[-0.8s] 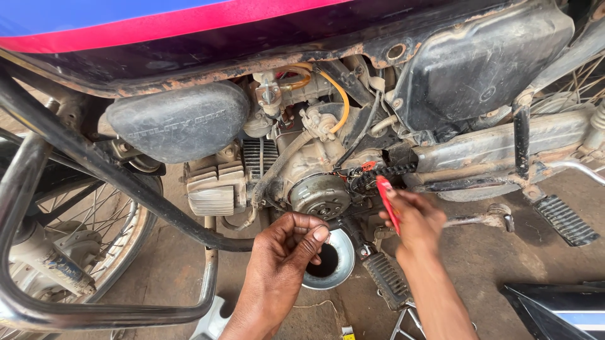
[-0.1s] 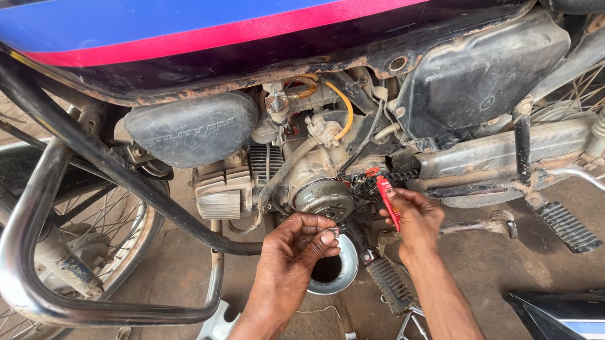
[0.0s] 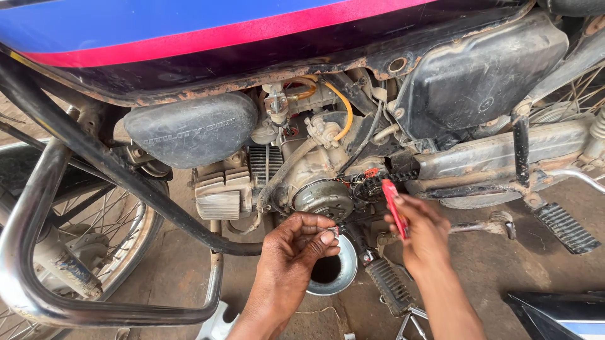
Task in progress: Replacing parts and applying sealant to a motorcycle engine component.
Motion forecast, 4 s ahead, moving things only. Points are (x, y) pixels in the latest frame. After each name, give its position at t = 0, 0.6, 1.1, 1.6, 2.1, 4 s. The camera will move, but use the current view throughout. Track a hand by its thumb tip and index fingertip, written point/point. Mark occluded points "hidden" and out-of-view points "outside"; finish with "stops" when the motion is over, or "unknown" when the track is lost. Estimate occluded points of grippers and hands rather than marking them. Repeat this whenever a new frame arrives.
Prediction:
red sealant tube: (394, 207) (400, 276) (401, 295) (403, 305) (413, 304) hidden
small sealant tube cap: (335, 230) (369, 256) (375, 279) (376, 281) hidden hidden
left hand: (331, 235)/(333, 226) (361, 252)/(367, 244) (371, 276)/(374, 270) (370, 283)/(374, 270) (387, 280)/(378, 287) (346, 292)/(340, 251)
right hand: (398, 203)/(399, 198) (407, 271)/(402, 256) (406, 292)/(404, 277) (410, 300)/(402, 287) (419, 304)/(419, 288) outside

